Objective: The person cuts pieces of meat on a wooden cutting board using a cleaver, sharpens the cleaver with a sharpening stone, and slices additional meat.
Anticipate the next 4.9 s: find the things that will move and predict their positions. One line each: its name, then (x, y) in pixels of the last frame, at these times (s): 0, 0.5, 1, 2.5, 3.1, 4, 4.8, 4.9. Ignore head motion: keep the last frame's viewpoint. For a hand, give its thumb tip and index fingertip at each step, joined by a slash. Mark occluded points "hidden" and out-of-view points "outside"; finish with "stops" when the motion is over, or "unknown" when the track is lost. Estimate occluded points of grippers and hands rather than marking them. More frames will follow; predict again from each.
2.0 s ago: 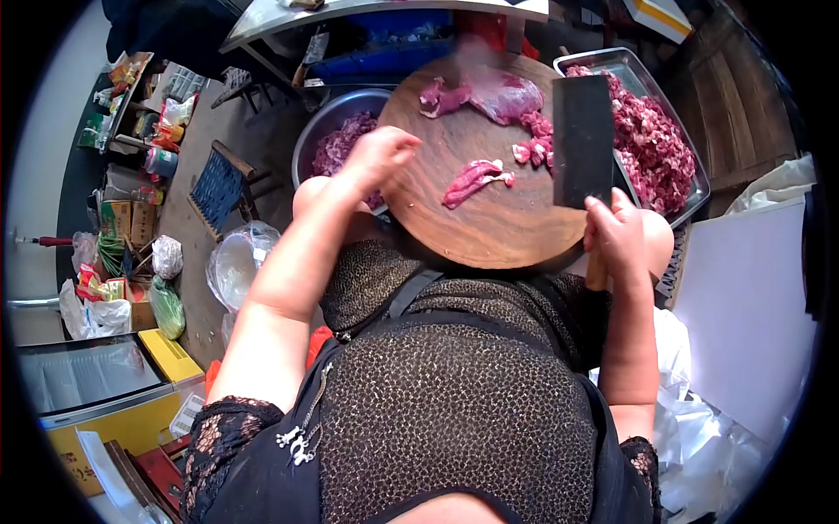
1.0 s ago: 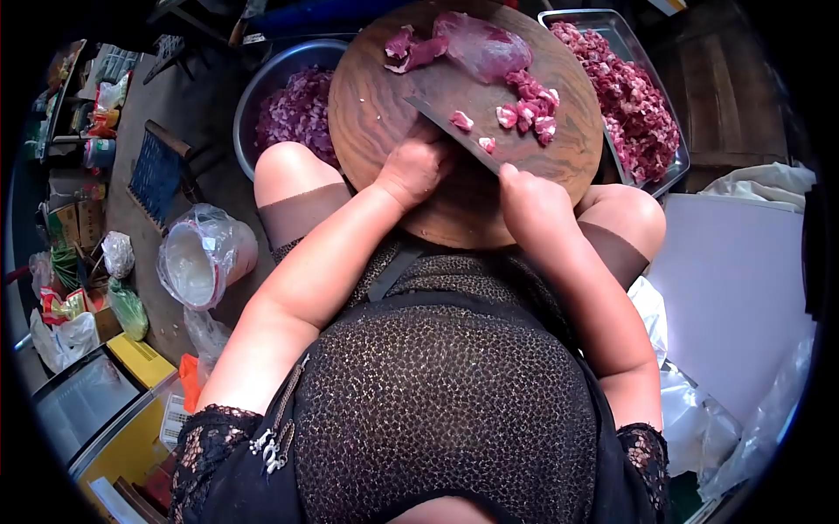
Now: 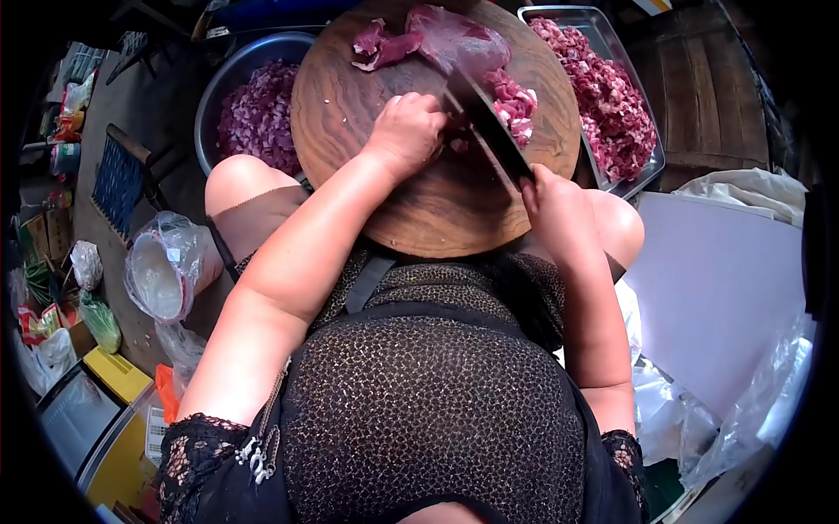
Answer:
cleaver with wooden handle: (493, 134) (488, 139) (488, 103) (431, 166) (445, 177) (425, 177) (543, 114) (527, 108)
fatty strip of meat: (446, 126) (430, 142) (414, 159) (409, 149) (412, 167) hidden hidden hidden
left hand: (440, 132)/(444, 124) (456, 134)/(460, 132) (401, 111)/(406, 97) (409, 167)/(420, 154) (401, 176)/(409, 165) (404, 193)/(416, 184) (449, 84)/(475, 70) (402, 44)/(409, 27)
right hand: (528, 181)/(532, 174) (526, 188)/(532, 192) (513, 160)/(516, 153) (484, 214)/(484, 212) (491, 227)/(501, 226) (475, 225)/(479, 226) (546, 147)/(544, 153) (537, 142)/(535, 149)

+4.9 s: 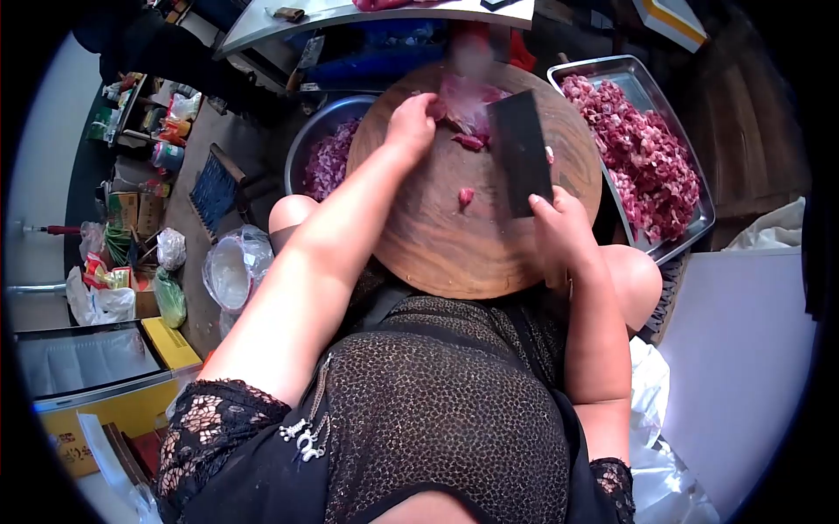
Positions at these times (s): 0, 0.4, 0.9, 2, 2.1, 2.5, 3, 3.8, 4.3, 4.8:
cleaver with wooden handle: (523, 162) (500, 191) (515, 189) (510, 189) (510, 190) (511, 196) (511, 194) (510, 188) (509, 192) (482, 183)
long pink strip of meat: (434, 110) (421, 127) (436, 215) (441, 217) (440, 229) (435, 223) (440, 219) (433, 221) stops
short strip of meat: (411, 110) (411, 110) (411, 110) (411, 110) (411, 110) (411, 110) (411, 110) (415, 115) (428, 164) (413, 148)
left hand: (427, 113)/(433, 98) (417, 130)/(412, 131) (426, 190)/(407, 190) (432, 220)/(429, 191) (440, 223)/(437, 212) (438, 201)/(434, 200) (437, 241)/(434, 217) (403, 120)/(406, 112) (415, 169)/(410, 167) (438, 192)/(447, 184)
right hand: (533, 194)/(535, 201) (526, 224)/(524, 227) (532, 224)/(532, 224) (529, 223)/(530, 225) (530, 225)/(531, 228) (528, 228)/(533, 231) (530, 229)/(531, 231) (527, 221)/(527, 220) (527, 226)/(529, 229) (509, 239)/(510, 215)

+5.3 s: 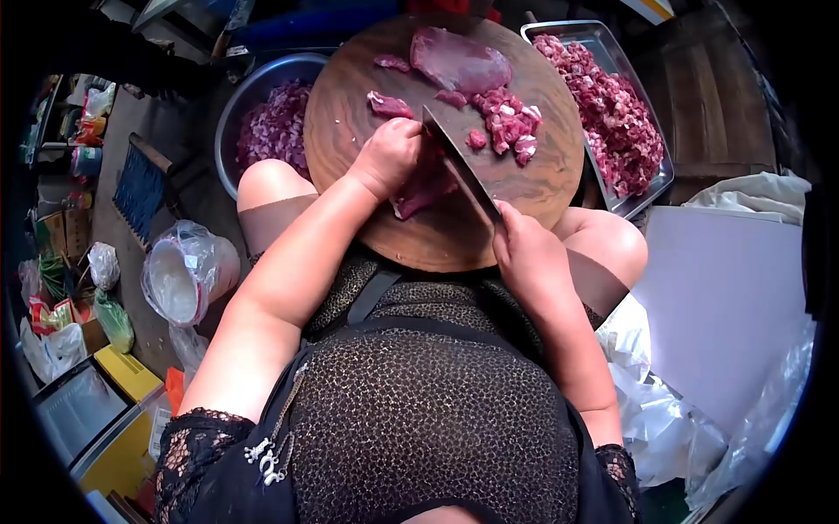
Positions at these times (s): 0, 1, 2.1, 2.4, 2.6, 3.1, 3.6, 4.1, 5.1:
cleaver with wooden handle: (465, 170) (490, 181) (433, 116) (460, 124) (453, 149) (424, 109) (487, 146) (459, 148) (468, 149)
short strip of meat: (389, 106) (385, 107) (428, 128) (429, 140) (429, 139) (427, 133) (425, 128) hidden hidden
left hand: (420, 148)/(422, 145) (384, 121)/(374, 111) (433, 144)/(440, 134) (414, 144)/(421, 132) (418, 144)/(426, 144) (415, 138)/(424, 135) (430, 151)/(414, 116) (419, 127)/(410, 123) (395, 87)/(395, 86)
right hand: (502, 227)/(500, 208) (527, 223)/(529, 214) (476, 175)/(477, 175) (497, 185)/(503, 181) (495, 204)/(501, 205) (466, 159)/(465, 161) (515, 199)/(519, 196) (499, 193)/(508, 195) (506, 197)/(519, 204)

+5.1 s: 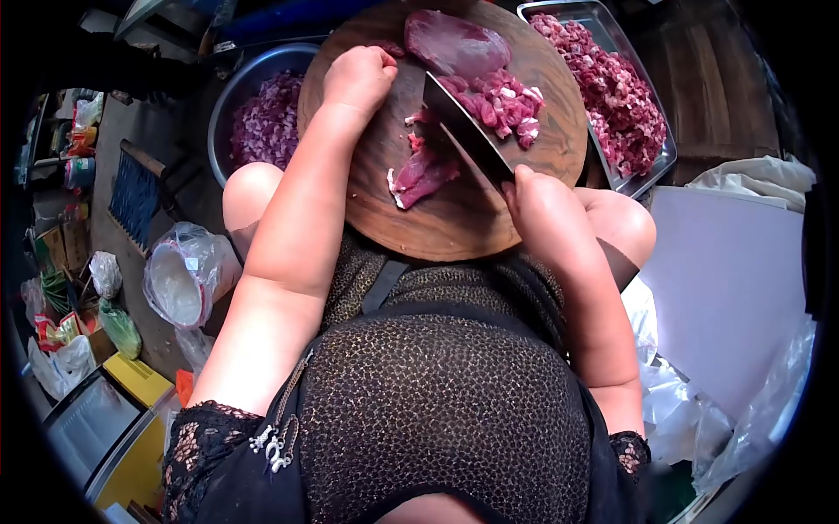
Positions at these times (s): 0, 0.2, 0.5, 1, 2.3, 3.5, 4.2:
cleaver with wooden handle: (469, 135) (473, 135) (443, 103) (501, 166) (476, 123) (465, 133) (437, 179)
small scrap of meat: (389, 50) (396, 51) (385, 59) (385, 109) (433, 108) hidden hidden
left hand: (390, 73)/(390, 72) (399, 50)/(401, 39) (377, 64)/(375, 55) (385, 120)/(388, 109) (423, 118)/(426, 109) (409, 127)/(411, 116) (427, 190)/(434, 167)
right hand: (511, 183)/(524, 190) (515, 184)/(526, 194) (484, 150)/(494, 157) (534, 207)/(541, 213) (504, 164)/(514, 168) (507, 166)/(517, 166) (503, 226)/(508, 227)

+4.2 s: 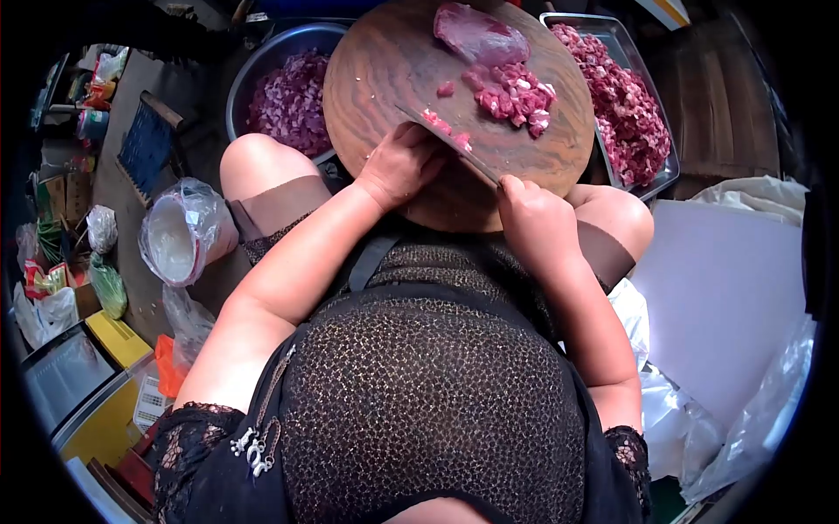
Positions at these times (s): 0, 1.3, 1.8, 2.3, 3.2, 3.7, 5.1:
cleaver with wooden handle: (452, 145) (460, 156) (461, 95) (425, 137) (405, 122) (478, 121) (545, 106)
long pink strip of meat: (438, 141) (441, 145) (434, 153) (430, 148) (427, 157) (425, 163) hidden
pile of diced meat: (514, 97) (514, 97) (514, 97) (514, 97) (514, 97) (514, 97) (496, 98)
left hand: (440, 159)/(449, 137) (435, 163)/(446, 150) (427, 163)/(434, 142) (428, 169)/(436, 157) (421, 168)/(429, 158) (417, 162)/(419, 148) (467, 97)/(453, 61)
right hand: (510, 197)/(515, 198) (517, 208)/(519, 209) (498, 147)/(510, 151) (479, 187)/(484, 188) (448, 167)/(459, 167) (505, 175)/(512, 175) (563, 151)/(562, 140)

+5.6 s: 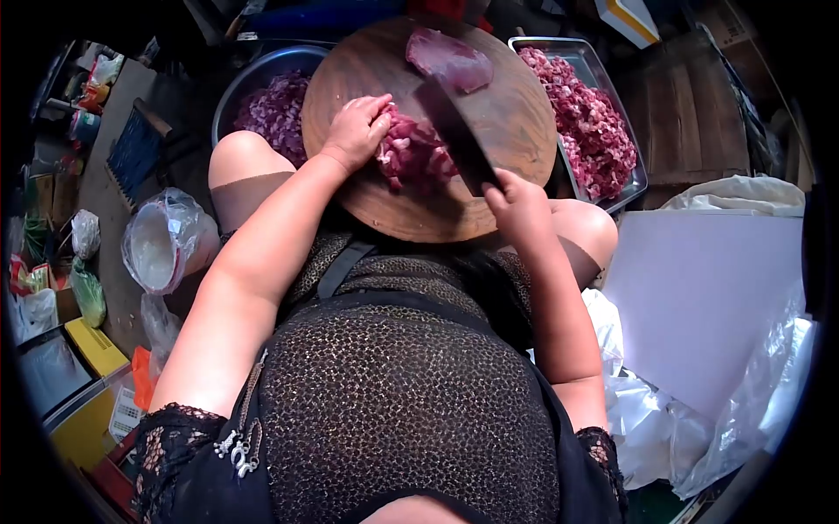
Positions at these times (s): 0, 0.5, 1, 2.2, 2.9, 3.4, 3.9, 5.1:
cleaver with wooden handle: (459, 139) (451, 181) (287, 52) (571, 95) (549, 116) (548, 113) (553, 115) (528, 111)
large slab of meat: (448, 60) (448, 60) (448, 60) (461, 42) (425, 124) (414, 119) (465, 124) (424, 134)
pile of diced meat: (414, 152) (416, 147) (237, 48) hidden hidden hidden hidden hidden
left hand: (385, 116)/(388, 95) (432, 166)/(415, 122) (251, 33)/(221, 26) (454, 31)/(455, 23) (437, 124)/(418, 92) (405, 101)/(400, 81) (474, 168)/(480, 158) (419, 104)/(415, 101)
right hand: (486, 181)/(485, 171) (449, 212)/(453, 218) (299, 83)/(312, 89) (570, 113)/(571, 120) (550, 141)/(553, 151) (548, 137)/(551, 147) (553, 140)/(555, 150) (535, 147)/(533, 156)

